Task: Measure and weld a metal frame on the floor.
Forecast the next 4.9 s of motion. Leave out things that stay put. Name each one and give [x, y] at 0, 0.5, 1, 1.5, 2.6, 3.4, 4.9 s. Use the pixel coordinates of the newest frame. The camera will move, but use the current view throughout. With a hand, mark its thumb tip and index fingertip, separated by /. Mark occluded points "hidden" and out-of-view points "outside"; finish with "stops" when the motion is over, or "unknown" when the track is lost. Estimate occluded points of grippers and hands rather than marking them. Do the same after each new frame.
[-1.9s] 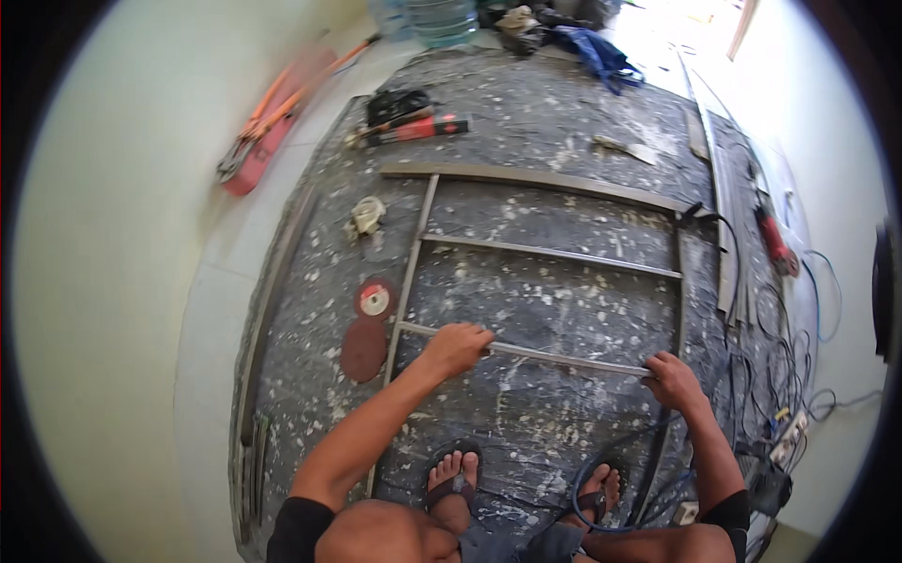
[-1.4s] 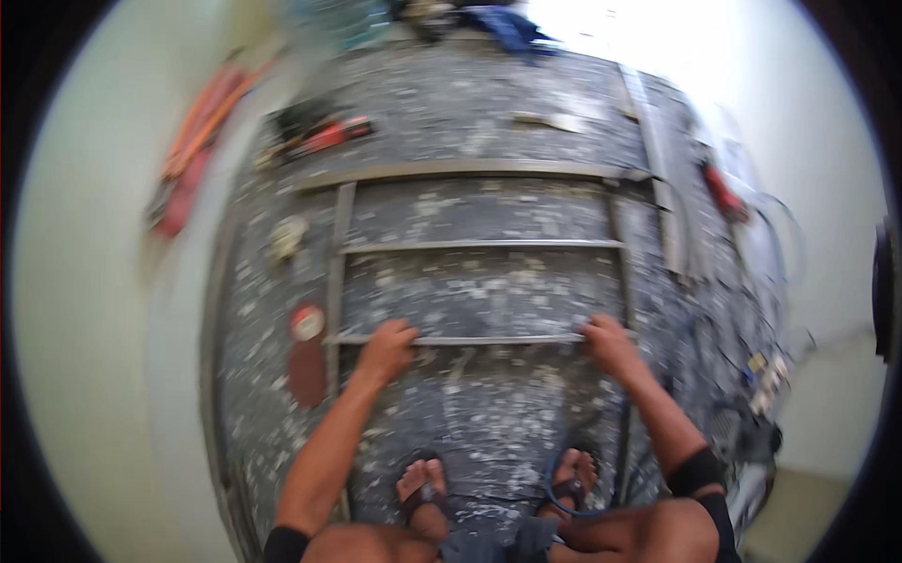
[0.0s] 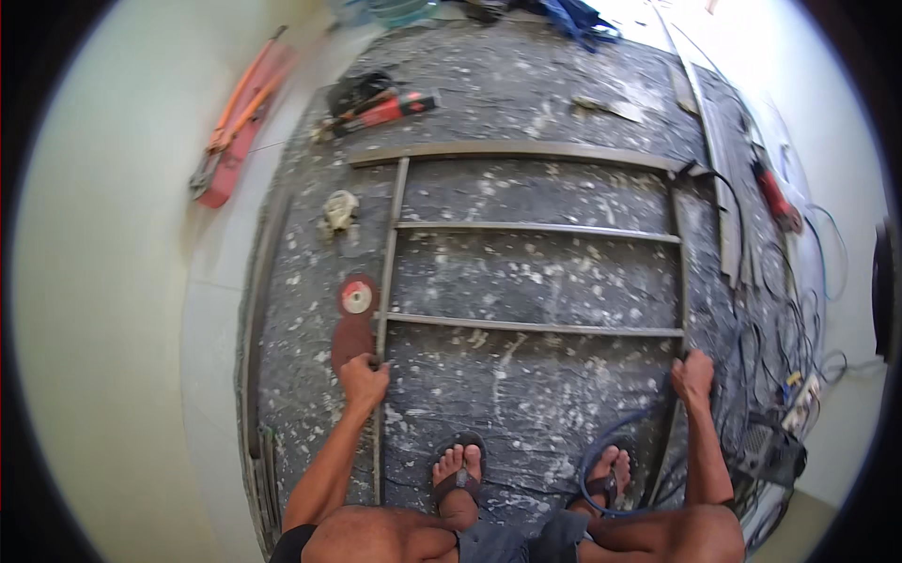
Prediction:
short square steel tube: [533, 328] [533, 328] [527, 333] [526, 332] [537, 326] [537, 326] [558, 325]
white tape measure: [340, 210] [340, 210] [340, 210] [340, 210] [316, 215] [586, 439] [636, 508]
left hand: [383, 364]/[374, 362] [402, 337]/[392, 309] [444, 337]/[450, 323] [446, 338]/[450, 324] [326, 238]/[311, 199] [571, 427]/[567, 415] [570, 333]/[571, 320]
right hand: [678, 360]/[687, 362] [664, 357]/[670, 354] [645, 343]/[646, 328] [642, 342]/[641, 327] [656, 398]/[664, 375] [566, 457]/[584, 413] [637, 479]/[634, 479]

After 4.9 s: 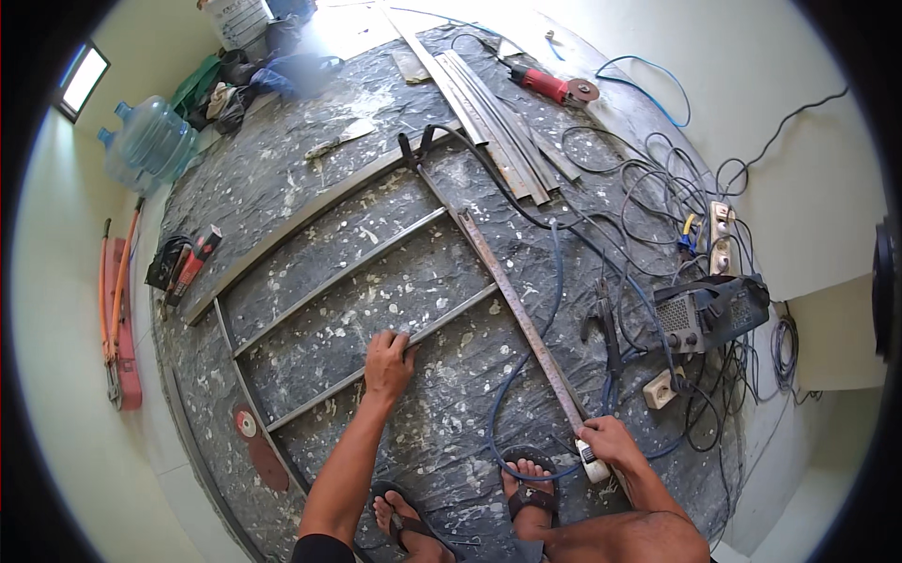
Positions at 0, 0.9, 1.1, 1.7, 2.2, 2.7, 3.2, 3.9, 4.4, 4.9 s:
white tape measure: [592, 460] [587, 450] [590, 448] [589, 451] [588, 450] [588, 452] [588, 452] [590, 450] [575, 476] [538, 453]
right hand: [580, 430]/[583, 430] [573, 422]/[576, 423] [574, 421]/[578, 423] [574, 421]/[577, 423] [574, 422]/[577, 424] [574, 422]/[576, 425] [574, 422]/[577, 425] [575, 421]/[578, 425] [550, 446]/[543, 455] [455, 437]/[472, 410]

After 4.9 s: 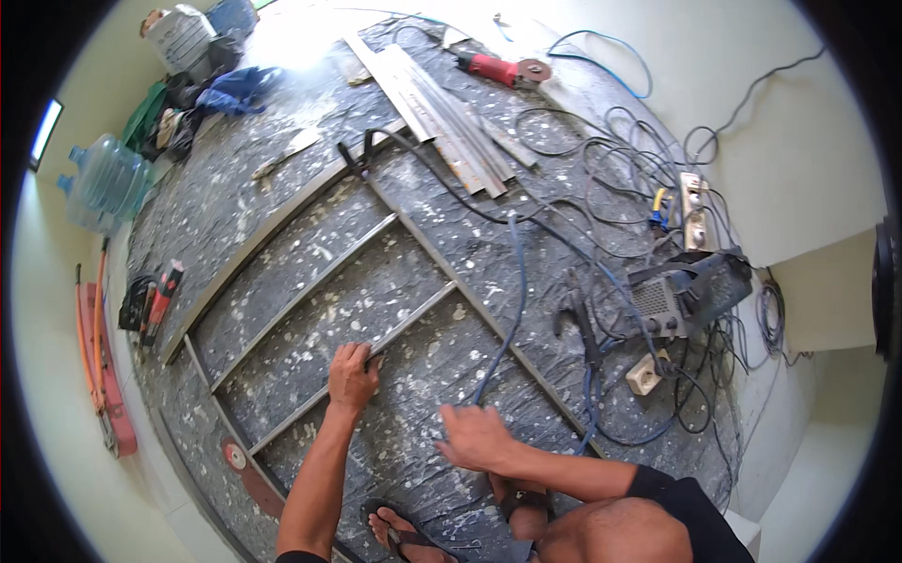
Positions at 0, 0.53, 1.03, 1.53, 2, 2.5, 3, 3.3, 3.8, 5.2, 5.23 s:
white tape measure: [523, 456] [475, 432] stops
black welding electrode holder: [582, 324] [582, 324] [590, 334] [584, 307] [524, 328] [516, 325] stops
right hand: [437, 448]/[451, 419] [571, 361]/[589, 343] [593, 363]/[605, 346] [585, 353]/[582, 342] [532, 360]/[543, 345] [526, 356]/[535, 340] [526, 357]/[536, 339] [531, 364]/[535, 344] [525, 358]/[536, 339] stops

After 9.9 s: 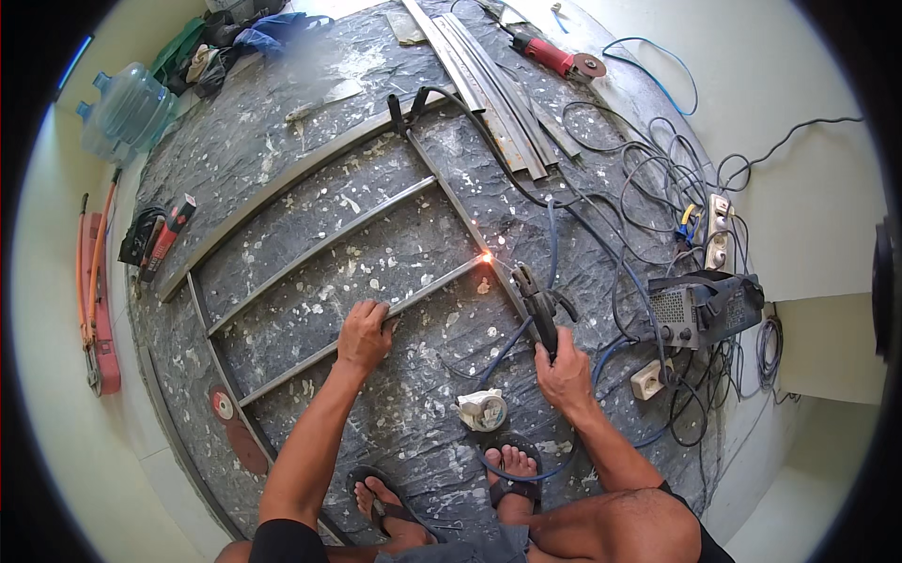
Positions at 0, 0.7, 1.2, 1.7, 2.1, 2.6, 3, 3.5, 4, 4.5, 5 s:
short square steel tube: [364, 329] [363, 331] [363, 330] [362, 331] [363, 329] [362, 331] [362, 329] [360, 329] [353, 331] [328, 350] [328, 350]
black welding electrode holder: [540, 311] [533, 312] [529, 307] [526, 306] [532, 300] [524, 305] [532, 303] [576, 320] [549, 381] [306, 420] [288, 480]
left hand: [391, 321]/[387, 309] [391, 323]/[387, 310] [390, 322]/[386, 310] [388, 321]/[386, 307] [391, 322]/[387, 309] [389, 324]/[386, 312] [390, 323]/[386, 310] [395, 320]/[387, 311] [376, 349]/[373, 335] [306, 548]/[291, 537] [370, 484]/[361, 479]
right hand: [542, 345]/[552, 333] [537, 347]/[548, 335] [534, 343]/[546, 329] [533, 342]/[545, 330] [535, 339]/[548, 325] [533, 342]/[545, 327] [535, 339]/[547, 327] [565, 339]/[572, 343] [569, 338]/[572, 333] [428, 330]/[434, 322] [432, 416]/[442, 394]

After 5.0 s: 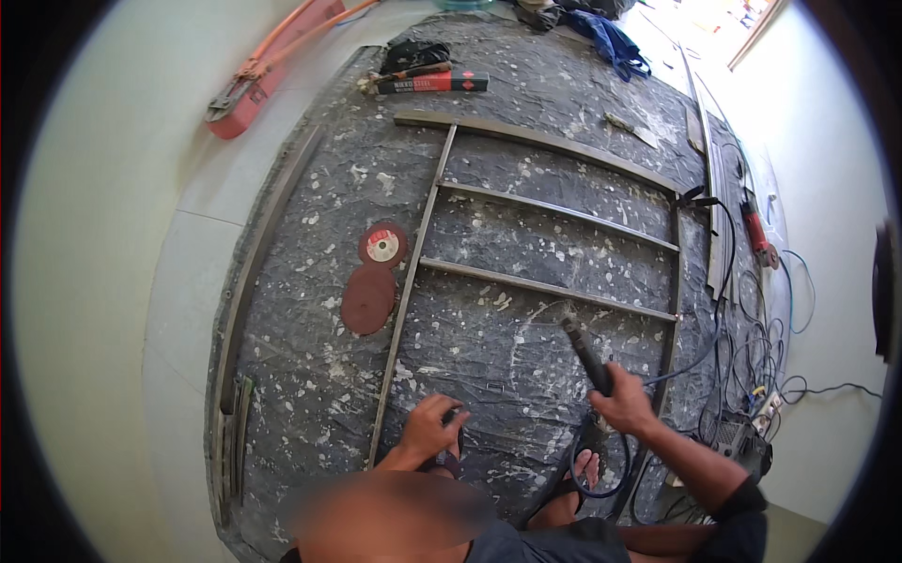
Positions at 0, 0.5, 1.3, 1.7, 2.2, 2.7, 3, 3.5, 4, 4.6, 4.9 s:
white tape measure: [613, 413] [613, 413] [602, 406] [615, 398] [572, 377] [422, 426] [423, 409] [424, 417] [415, 385] stops
black welding electrode holder: [591, 359] [557, 369] [548, 357] stops
left hand: [465, 417]/[457, 407] [444, 407]/[439, 395] [439, 402]/[435, 389] [462, 388]/[459, 373] [479, 400]/[479, 373] [411, 379]/[408, 370] [407, 332]/[403, 331] [405, 289]/[395, 282] [412, 283]/[406, 277] [414, 281]/[407, 276] [419, 275]/[418, 256]
right hand: [591, 393]/[603, 383] [552, 394]/[572, 391] [593, 419]/[611, 388] [610, 415]/[625, 375] [559, 400]/[567, 339] [413, 414]/[431, 391] [417, 400]/[421, 385] [425, 386]/[421, 397] [420, 351]/[414, 362] stops

